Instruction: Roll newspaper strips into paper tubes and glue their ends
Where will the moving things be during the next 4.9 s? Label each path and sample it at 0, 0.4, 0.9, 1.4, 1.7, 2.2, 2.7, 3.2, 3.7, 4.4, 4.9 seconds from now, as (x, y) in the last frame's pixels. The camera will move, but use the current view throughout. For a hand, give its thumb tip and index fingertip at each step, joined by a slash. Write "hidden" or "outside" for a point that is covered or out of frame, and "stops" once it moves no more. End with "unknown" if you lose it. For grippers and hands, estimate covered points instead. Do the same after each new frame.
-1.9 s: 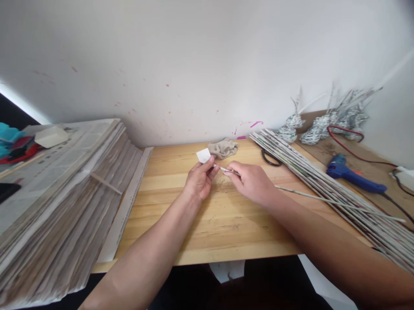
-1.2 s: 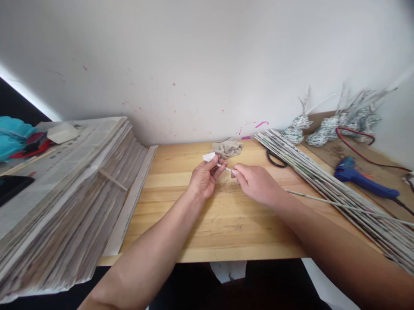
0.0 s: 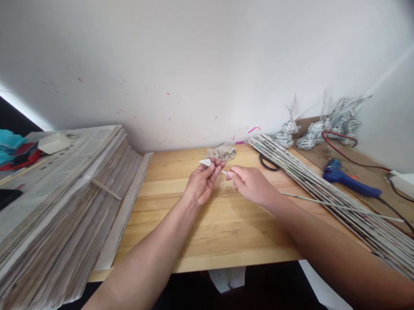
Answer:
rolled newspaper tube: (294, 197) (292, 194) (259, 205) (282, 242) (278, 235) (269, 247) (267, 257) (269, 257) (271, 263) (267, 261) (267, 260)
blue hot glue gun: (347, 180) (347, 180) (347, 180) (347, 180) (347, 180) (347, 180) (335, 175) (342, 170) (304, 171) (280, 179) (280, 179)
left hand: (214, 165)/(214, 160) (210, 162)/(209, 159) (220, 168)/(220, 165) (234, 178)/(232, 171) (237, 181)/(237, 174) (231, 177)/(228, 169) (234, 178)/(228, 170) (232, 176)/(231, 170) (235, 176)/(235, 169) stops
right hand: (230, 172)/(229, 180) (229, 177)/(235, 178) (243, 204)/(252, 206) (220, 173)/(219, 170) (223, 172)/(225, 172) (223, 167)/(231, 171) (333, 183)/(330, 175) (347, 179)/(351, 168) (292, 185)/(284, 186) (274, 192)/(281, 201) (273, 191)/(281, 199)

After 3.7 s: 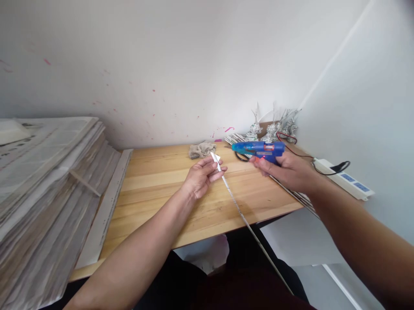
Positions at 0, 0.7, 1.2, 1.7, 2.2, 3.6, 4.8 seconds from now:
rolled newspaper tube: (246, 222) (244, 221) (244, 220) (243, 220) (242, 221) (241, 220) (246, 210)
blue hot glue gun: (264, 151) (250, 158) (250, 158) (251, 159) (249, 162) hidden (291, 161)
right hand: (257, 159)/(253, 164) (247, 167)/(251, 175) (246, 167)/(251, 174) (247, 169)/(249, 175) (246, 171)/(245, 171) unknown

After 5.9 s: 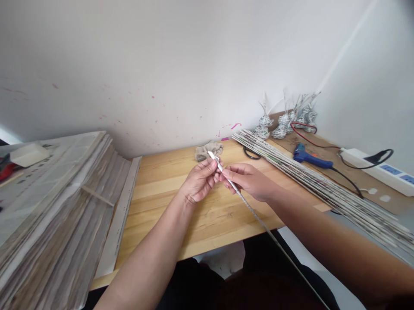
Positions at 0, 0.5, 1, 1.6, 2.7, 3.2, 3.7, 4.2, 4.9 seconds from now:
rolled newspaper tube: (260, 221) (261, 223) (266, 227) (261, 226) (266, 226) (267, 228) (262, 224) (270, 218) (265, 199)
left hand: (220, 162)/(221, 164) (219, 162)/(219, 165) (218, 165)/(219, 163) (219, 165)/(217, 168) (223, 165)/(219, 151) (223, 168)/(220, 150) (222, 167)/(220, 149) (220, 164)/(220, 153) (220, 163)/(217, 162)
right hand: (222, 172)/(223, 182) (222, 171)/(223, 185) (223, 173)/(230, 186) (224, 171)/(223, 185) (224, 173)/(223, 184) (226, 173)/(226, 185) (225, 172)/(223, 184) (238, 178)/(235, 184) (236, 180)/(237, 185)

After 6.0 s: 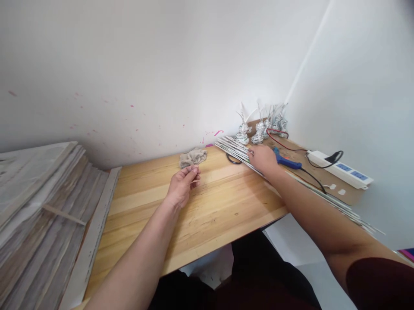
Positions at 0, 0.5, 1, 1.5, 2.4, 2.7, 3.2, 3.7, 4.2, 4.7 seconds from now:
long newspaper strip with green edge: hidden hidden hidden hidden hidden hidden hidden hidden (95, 226) (116, 219)
bunch of folded newspaper strips: (96, 229) (96, 229) (96, 229) (96, 229) (96, 229) (96, 229) (96, 229) (96, 229) (96, 225) (116, 218)
left hand: (201, 169)/(198, 168) (199, 167)/(196, 171) (193, 165)/(190, 171) (188, 166)/(184, 165) (186, 166)/(189, 165) (181, 165)/(180, 165) (163, 163)/(166, 175) (149, 198)/(145, 215) outside/(68, 280) (93, 298)/(94, 275)
right hand: (249, 153)/(249, 153) (198, 162)/(197, 164) (200, 167)/(196, 161) (198, 168)/(195, 160) (195, 169)/(194, 160) (196, 169)/(194, 160) (195, 170)/(194, 160) (197, 168)/(196, 159) (196, 168)/(196, 160) (196, 165)/(193, 160)

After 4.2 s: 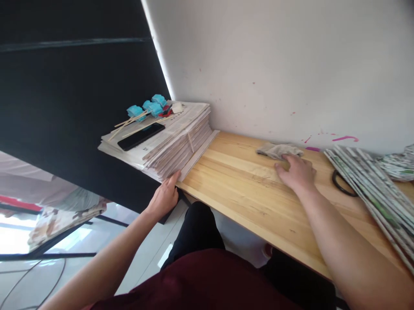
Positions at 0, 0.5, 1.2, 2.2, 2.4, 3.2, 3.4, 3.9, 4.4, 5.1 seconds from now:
long newspaper strip with green edge: (197, 157) (206, 159) (244, 161) (247, 175) (245, 174) (246, 167) (247, 168) (246, 172) (245, 172) (242, 204)
bunch of folded newspaper strips: (197, 157) (206, 160) (243, 159) (244, 148) (236, 152) (209, 155) (201, 153) (204, 147) (198, 158) (198, 158)
left hand: (177, 188)/(182, 171) (186, 185)/(189, 177) (243, 194)/(257, 193) (248, 176)/(244, 163) (248, 173)/(243, 160) (207, 163)/(209, 152) (196, 165)/(199, 153) (211, 163)/(210, 168) (247, 187)/(246, 184) (233, 253)/(234, 251)
right hand: (277, 163)/(281, 156) (278, 160)/(278, 154) (249, 179)/(247, 167) (251, 177)/(248, 170) (253, 170)/(256, 173) (252, 172)/(259, 177) (252, 172)/(258, 177) (250, 176)/(251, 181) (255, 170)/(247, 181) (256, 171)/(246, 180)

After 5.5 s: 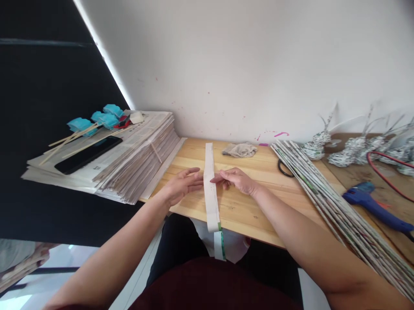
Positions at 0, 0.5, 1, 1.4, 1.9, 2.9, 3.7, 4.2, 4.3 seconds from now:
long newspaper strip with green edge: (212, 202) (207, 197) (207, 196) (221, 197) (220, 202) (220, 195) (225, 205) (225, 201) (225, 200)
left hand: (201, 173)/(202, 170) (213, 152)/(214, 147) (215, 167)/(214, 158) (225, 195)/(229, 182) (213, 219)/(214, 229) (238, 166)/(239, 171) (217, 159)/(214, 169) (231, 147)/(229, 142) (234, 150)/(233, 146)
right hand: (219, 172)/(212, 182) (225, 161)/(217, 168) (241, 148)/(226, 155) (250, 143)/(231, 152) (233, 162)/(225, 182) (232, 159)/(233, 176) (231, 159)/(231, 165) (235, 155)/(233, 161) (235, 154)/(234, 161)

